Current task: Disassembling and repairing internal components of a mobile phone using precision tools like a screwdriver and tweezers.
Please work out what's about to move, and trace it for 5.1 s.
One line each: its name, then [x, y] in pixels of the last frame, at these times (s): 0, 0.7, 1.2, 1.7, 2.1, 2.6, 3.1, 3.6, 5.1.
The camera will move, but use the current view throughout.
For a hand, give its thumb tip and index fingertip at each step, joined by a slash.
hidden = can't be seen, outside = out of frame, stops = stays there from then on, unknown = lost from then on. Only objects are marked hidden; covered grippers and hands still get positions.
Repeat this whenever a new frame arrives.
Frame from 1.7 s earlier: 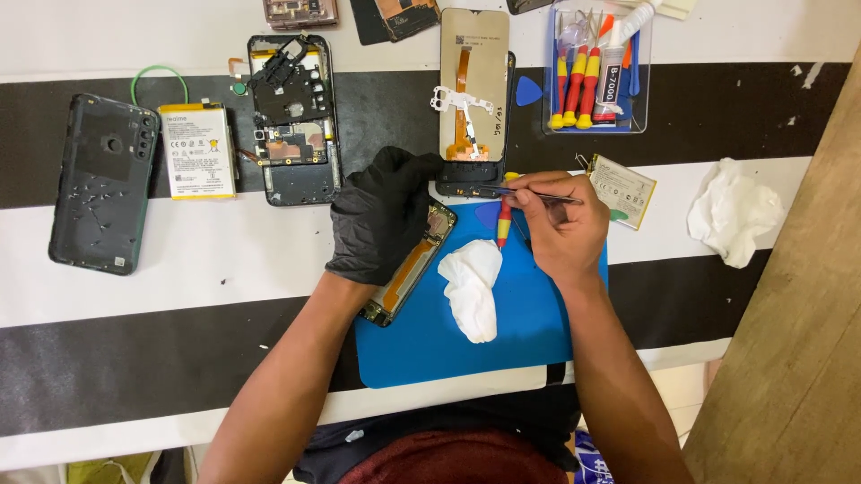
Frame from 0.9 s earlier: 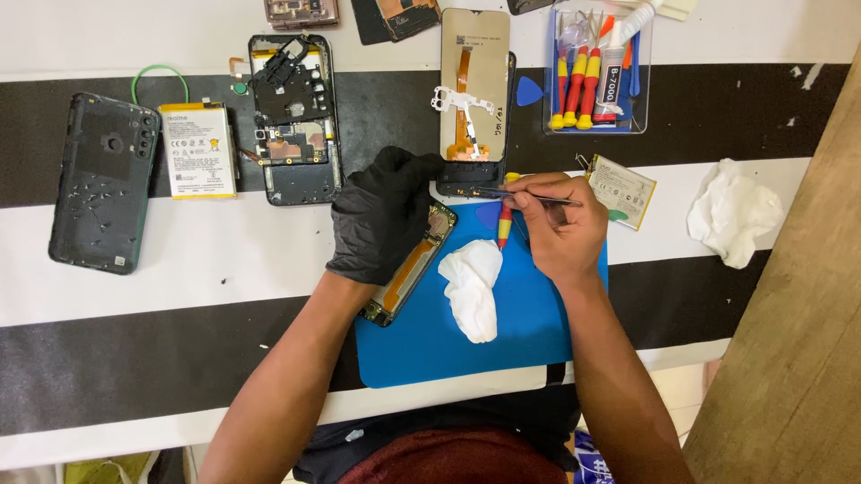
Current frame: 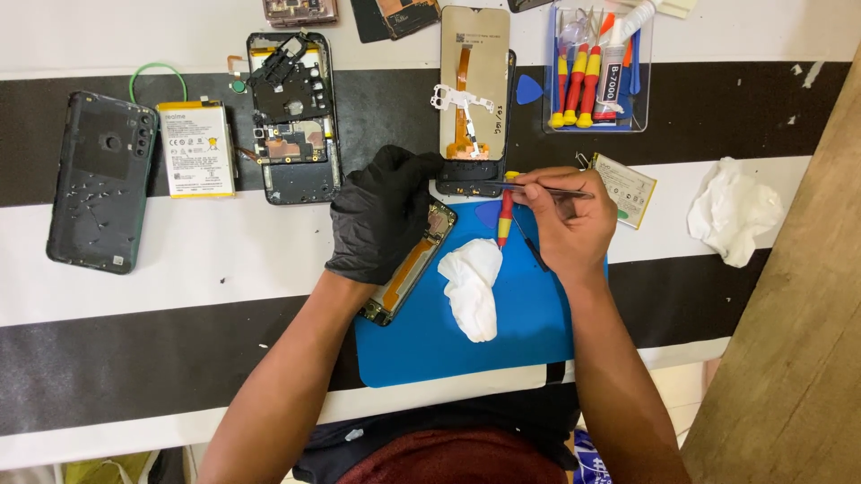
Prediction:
metal tweezers: [543, 190] [549, 189] [547, 187] [547, 188] [552, 192] [557, 188] [552, 185] [553, 183] [568, 185]
left hand: [431, 192]/[439, 162] [441, 178]/[420, 142] [440, 179]/[425, 144] [439, 181]/[429, 146] [438, 180]/[432, 145] [441, 193]/[435, 156] [437, 187]/[436, 159] [439, 186]/[444, 161] [451, 203]/[446, 178]
right hand: [535, 186]/[541, 185] [537, 185]/[545, 184] [536, 182]/[544, 179] [539, 183]/[545, 180] [539, 186]/[545, 183] [548, 182]/[555, 180] [543, 178]/[552, 176] [544, 176]/[552, 175] [561, 176]/[566, 173]

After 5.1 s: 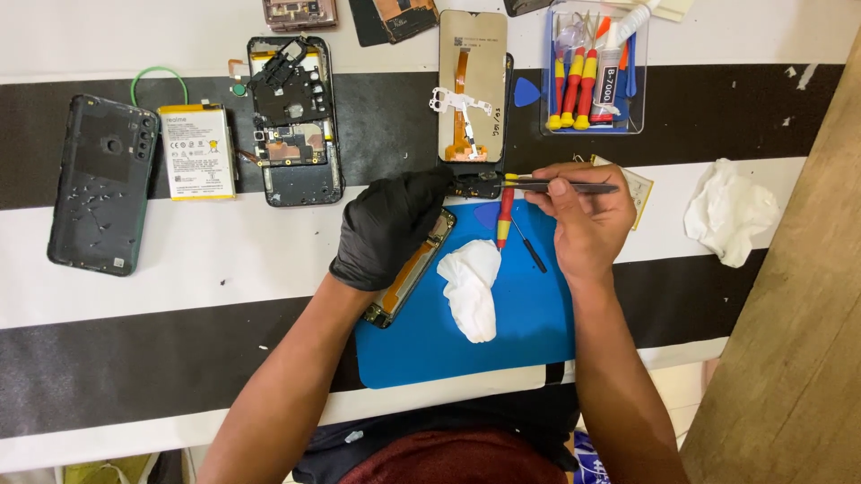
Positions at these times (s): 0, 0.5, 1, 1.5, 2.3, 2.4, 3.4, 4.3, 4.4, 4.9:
metal tweezers: [565, 186] [569, 183] [568, 181] [563, 180] [574, 198] [572, 206] [531, 219] stops
small black phone speaker module: [475, 183] [480, 183] [484, 184] [480, 182] [454, 173] [455, 171] [466, 177] stops
left hand: [449, 205]/[445, 179] [456, 200]/[447, 167] [458, 218]/[457, 184] [448, 196]/[445, 170] [427, 177]/[422, 167] [428, 177]/[416, 163] [425, 191]/[409, 179] [433, 198]/[421, 176] [424, 194]/[420, 174] [434, 193]/[426, 180]
right hand: [558, 177]/[563, 174] [569, 175]/[572, 171] [577, 171]/[578, 168] [567, 172]/[571, 170] [562, 188]/[573, 189] [559, 195]/[572, 198] [526, 211]/[535, 225] stops

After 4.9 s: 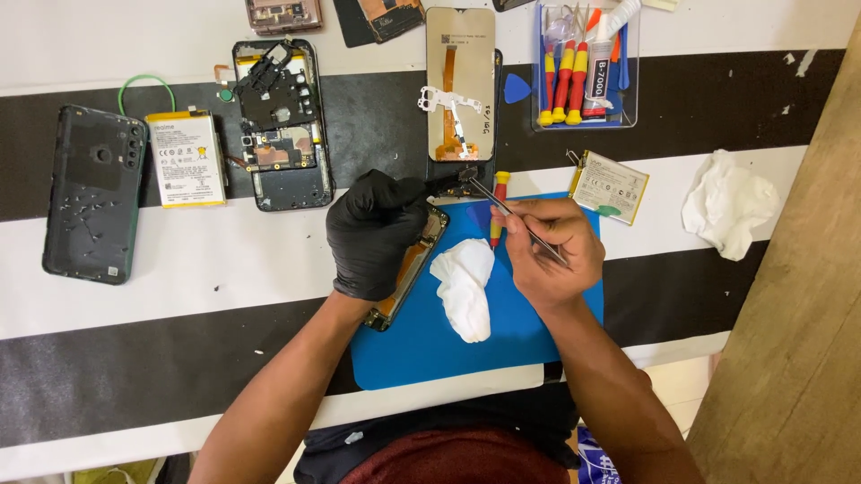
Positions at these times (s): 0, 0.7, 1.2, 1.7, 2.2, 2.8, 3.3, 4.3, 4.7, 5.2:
metal tweezers: [518, 221] [521, 219] [519, 217] [520, 217] [534, 200] [527, 207] [510, 223] [532, 202] [534, 206] [489, 240]
left hand: [424, 195]/[415, 182] [431, 186]/[436, 176] [439, 194]/[442, 182] [436, 197]/[438, 167] [436, 203]/[434, 170] [444, 212]/[428, 173] [453, 223]/[424, 181] [437, 168]/[432, 152] [409, 192]/[410, 167] [395, 215]/[407, 187]
right hand: [512, 212]/[523, 230] [515, 208]/[523, 220] [511, 207]/[522, 221] [513, 207]/[519, 221] [532, 191]/[543, 207] [527, 201]/[538, 212] [502, 213]/[512, 229] [534, 195]/[548, 207] [538, 200]/[552, 209] [483, 236]/[497, 243]

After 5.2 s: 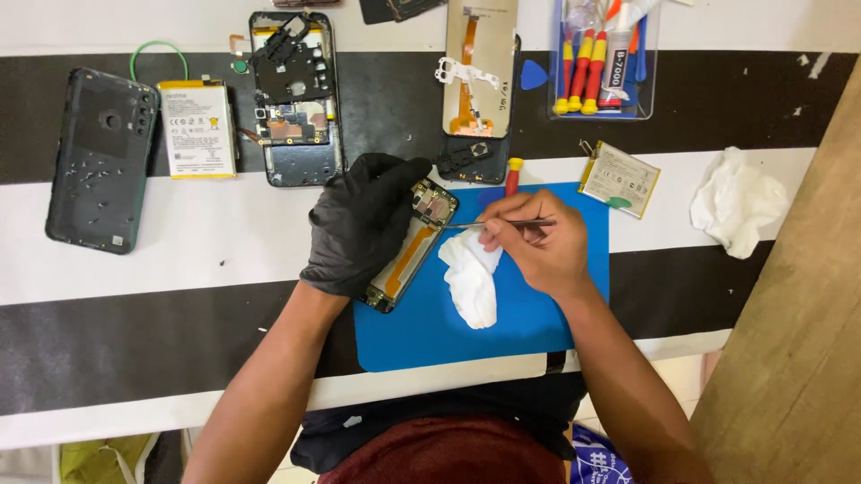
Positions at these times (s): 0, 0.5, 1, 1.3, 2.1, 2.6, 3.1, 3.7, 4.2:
left hand: [406, 194]/[421, 165] [412, 200]/[424, 172] [423, 221]/[437, 166] stops
right hand: [493, 219]/[508, 227] [488, 209]/[497, 214] [494, 204]/[506, 207] [492, 206]/[503, 209] [482, 208]/[493, 211] stops

